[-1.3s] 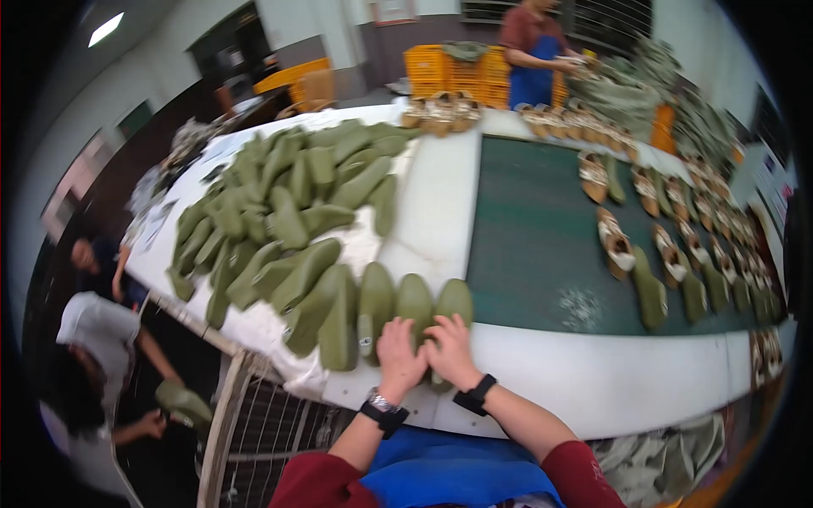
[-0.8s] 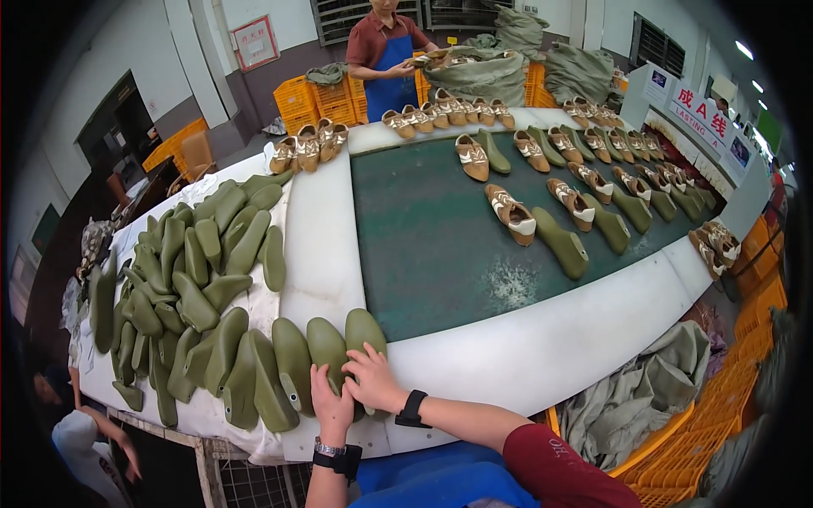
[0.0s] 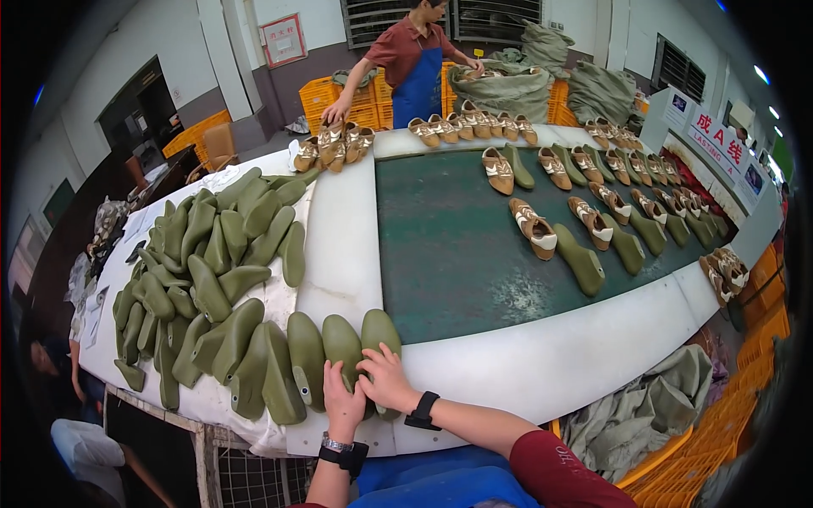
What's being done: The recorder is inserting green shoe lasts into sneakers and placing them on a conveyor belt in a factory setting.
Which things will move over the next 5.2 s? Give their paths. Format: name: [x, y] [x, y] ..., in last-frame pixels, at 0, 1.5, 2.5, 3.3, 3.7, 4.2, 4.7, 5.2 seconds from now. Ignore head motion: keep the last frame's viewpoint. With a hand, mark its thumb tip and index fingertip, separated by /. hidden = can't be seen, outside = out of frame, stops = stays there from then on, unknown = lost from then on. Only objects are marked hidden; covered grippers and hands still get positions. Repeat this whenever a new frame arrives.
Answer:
bunch of brown and white sneakers: [337, 146] [337, 146] [337, 146] [337, 146] [337, 146] [337, 146] [337, 146] [343, 241]
right hand: [362, 377]/[360, 368] [360, 376]/[358, 368] [358, 258]/[343, 245] [363, 399]/[369, 385] [367, 397]/[371, 381] [410, 359]/[404, 348] [435, 294]/[429, 291] [399, 228]/[421, 229]

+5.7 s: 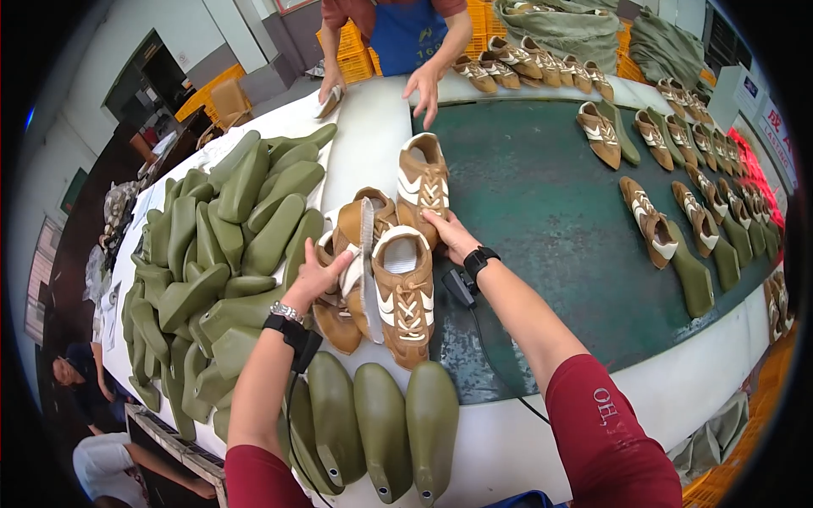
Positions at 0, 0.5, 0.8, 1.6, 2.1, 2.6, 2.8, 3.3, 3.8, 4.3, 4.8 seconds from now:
bunch of brown and white sneakers: [385, 254] [445, 241] [645, 207] [615, 448] hidden hidden hidden hidden hidden hidden hidden
brown and white sneaker marked 7.5: hidden hidden hidden [636, 493] [636, 493] [636, 493] [636, 493] [636, 493] [642, 496] [632, 453] [612, 446]
brown and white sneaker: hidden hidden hidden [615, 404] [615, 404] [570, 372] [597, 382] [635, 431] stops
brown and white sneaker: hidden hidden hidden hidden hidden hidden hidden hidden [711, 459] [701, 492] [679, 440]
brown and white sneaker: hidden hidden hidden [637, 419] [663, 426] [634, 460] [643, 454] [695, 388] stops
left hand: [355, 256]/[310, 241] [413, 230]/[392, 213] [570, 278]/[523, 187] [473, 480]/[494, 486] [504, 503]/[512, 477] [554, 334]/[531, 309] [557, 327]/[552, 318] [608, 383]/[615, 362] [629, 435]/[626, 417] [619, 388]/[607, 345] [335, 260]/[314, 250]
right hand: [418, 219]/[434, 206] [456, 216]/[448, 209] [633, 267]/[622, 217] [631, 392]/[632, 368] [683, 396]/[672, 389] [628, 459]/[650, 417] [666, 426]/[662, 406] [718, 362]/[709, 355] [650, 442]/[660, 407] [646, 474]/[658, 442] [644, 464]/[651, 435]

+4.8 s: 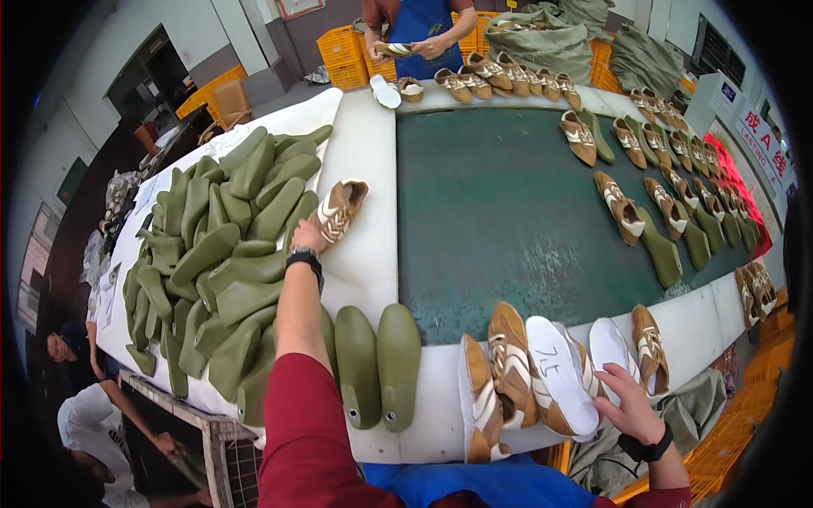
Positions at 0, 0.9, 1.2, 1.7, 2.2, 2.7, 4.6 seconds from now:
green shoe last: [398, 364] [398, 364] [404, 351] [417, 325] [430, 295] [506, 246] [535, 252]
brown and white sneaker: [334, 216] [425, 450] [411, 399] [265, 396] [279, 414] [357, 251] [500, 199]
brown and white sneaker: [480, 400] [480, 400] [480, 400] [480, 400] [480, 400] [480, 400] [458, 388]
left hand: [329, 231]/[312, 223] [359, 417]/[339, 362] [425, 426]/[375, 367] [272, 406]/[240, 382] [273, 426]/[243, 388] [332, 258]/[319, 216] [370, 398]/[342, 356]
right hand: [596, 406]/[598, 376] [524, 413]/[514, 375] [458, 412]/[470, 360] [389, 409]/[392, 379] [442, 308]/[456, 319] [513, 270]/[510, 266] [452, 442]/[464, 429]

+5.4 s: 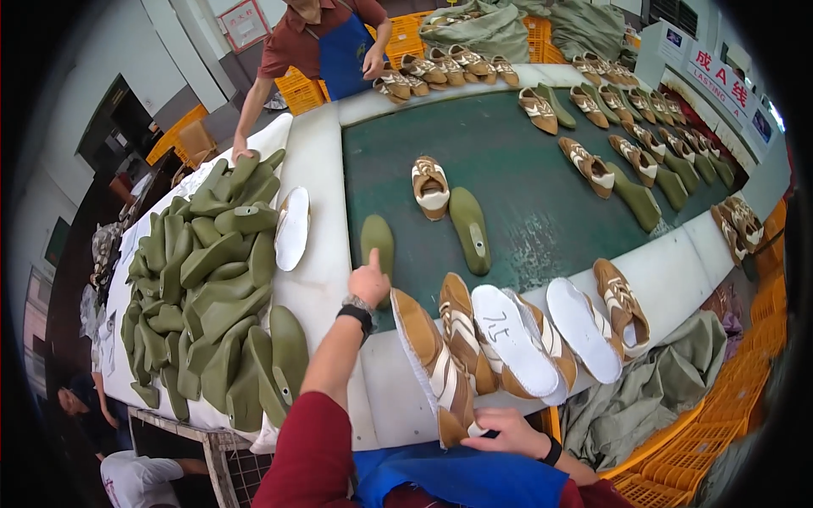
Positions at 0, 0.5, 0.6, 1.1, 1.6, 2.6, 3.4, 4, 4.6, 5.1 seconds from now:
green shoe last: [377, 251] [392, 256] [392, 256] [392, 256] [392, 256] [392, 256] [392, 256] [392, 256] [392, 256] [431, 244]
green shoe last: hidden hidden hidden hidden hidden [296, 234] [302, 253] [316, 266] stops
brown and white sneaker: [292, 229] [297, 220] [298, 229] [320, 277] [360, 399] [388, 376] stops
brown and white sneaker: [432, 366] [451, 344] [449, 349] [437, 342] [410, 423] [359, 225] [360, 187] [372, 181] [363, 194] [378, 194]
left hand: [378, 275]/[366, 250] [308, 241]/[283, 229] [298, 252]/[283, 250] [274, 320]/[272, 316] [351, 401]/[339, 387] [315, 395]/[291, 372] [312, 396]/[290, 373] stops
right hand: [463, 444]/[477, 431] [472, 426]/[492, 420] [470, 428]/[488, 421] [473, 396]/[466, 395] [449, 459]/[464, 446] [359, 226]/[364, 224] [305, 263]/[318, 255] [349, 220]/[350, 213] [358, 211]/[358, 208] [419, 255]/[427, 237]

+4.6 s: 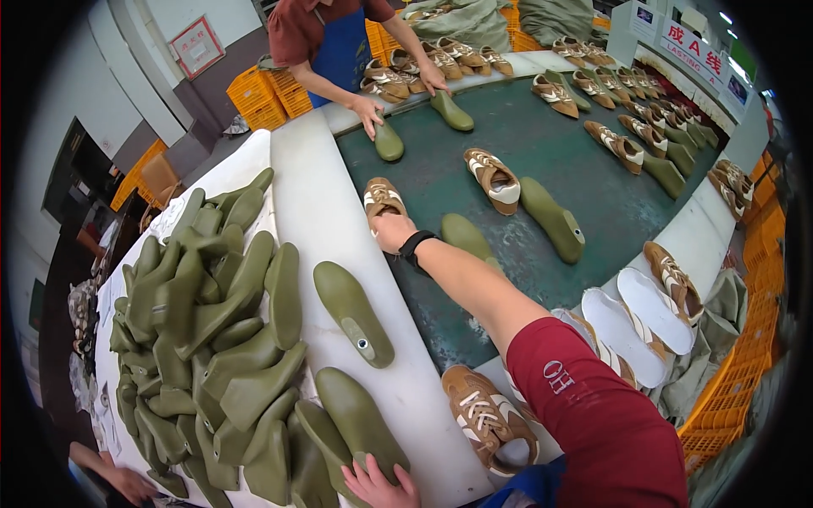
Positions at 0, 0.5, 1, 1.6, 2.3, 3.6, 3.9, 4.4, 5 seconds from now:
green shoe last: [467, 241] [487, 255] [503, 252] stops
brown and white sneaker: [489, 420] [489, 420] [489, 420] [494, 423] [493, 426] [523, 412] [523, 409] [514, 413] [517, 411]
brown and white sneaker: [385, 210] [433, 211] stops
brown and white sneaker: [549, 361] [549, 361] [549, 361] [549, 361] [534, 390] [559, 382] stops
brown and white sneaker: [622, 337] [622, 337] [622, 337] [622, 337] [622, 337] [622, 337] [622, 337] [622, 337] [647, 314]
brown and white sneaker: [654, 310] [654, 310] [654, 310] [654, 310] [654, 310] [654, 310] [662, 299] [679, 289] [659, 286]
left hand: [396, 467]/[368, 455] [390, 466]/[362, 452] [386, 463]/[359, 448] [518, 445]/[498, 422] [559, 444]/[572, 403] [508, 434]/[501, 408] [508, 433]/[503, 406] [500, 438]/[492, 413] [514, 434]/[498, 409]
right hand: [384, 231]/[382, 227] [468, 271]/[469, 249] [415, 210]/[417, 206] [656, 394]/[653, 363] [611, 402]/[621, 390] [685, 289]/[690, 275] [683, 305]/[687, 300] [678, 325]/[686, 314] [661, 342]/[668, 319]

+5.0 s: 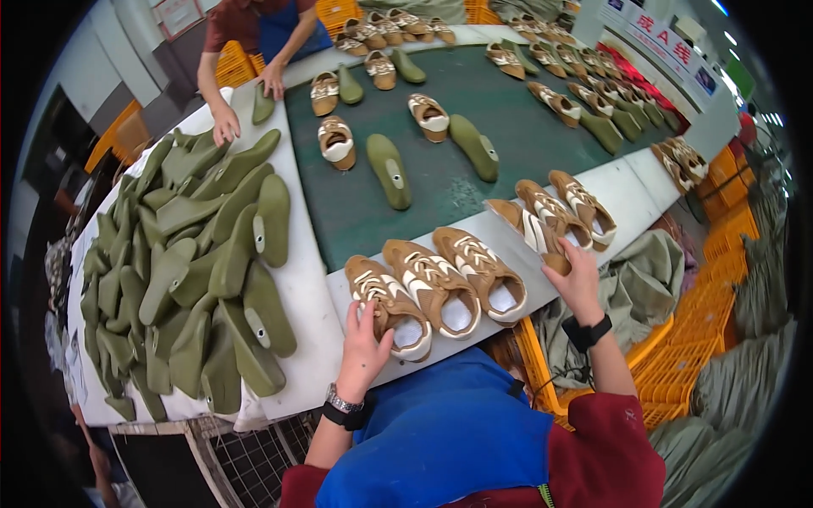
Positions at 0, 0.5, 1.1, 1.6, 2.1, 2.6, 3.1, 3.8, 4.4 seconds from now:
green shoe last: [272, 220] [272, 220] [279, 212] [299, 230] [308, 276] [314, 291] [294, 255] [329, 198] [336, 204]
brown and white sneaker: [530, 234] [521, 243] [523, 243] [529, 248] stops
left hand: [388, 332]/[369, 300] [302, 317]/[279, 295] [280, 231]/[264, 206] [302, 252]/[285, 221] [319, 309]/[297, 272] [334, 328]/[308, 295] [275, 257]/[275, 248] [335, 215]/[320, 193] [351, 263]/[340, 221]
right hand: [552, 267]/[560, 245] [513, 280]/[512, 267] [538, 283]/[535, 277] [522, 289]/[523, 280] [502, 290]/[508, 264] [455, 314]/[452, 293] [456, 312]/[454, 298] [454, 314]/[452, 299] [440, 338]/[438, 327]

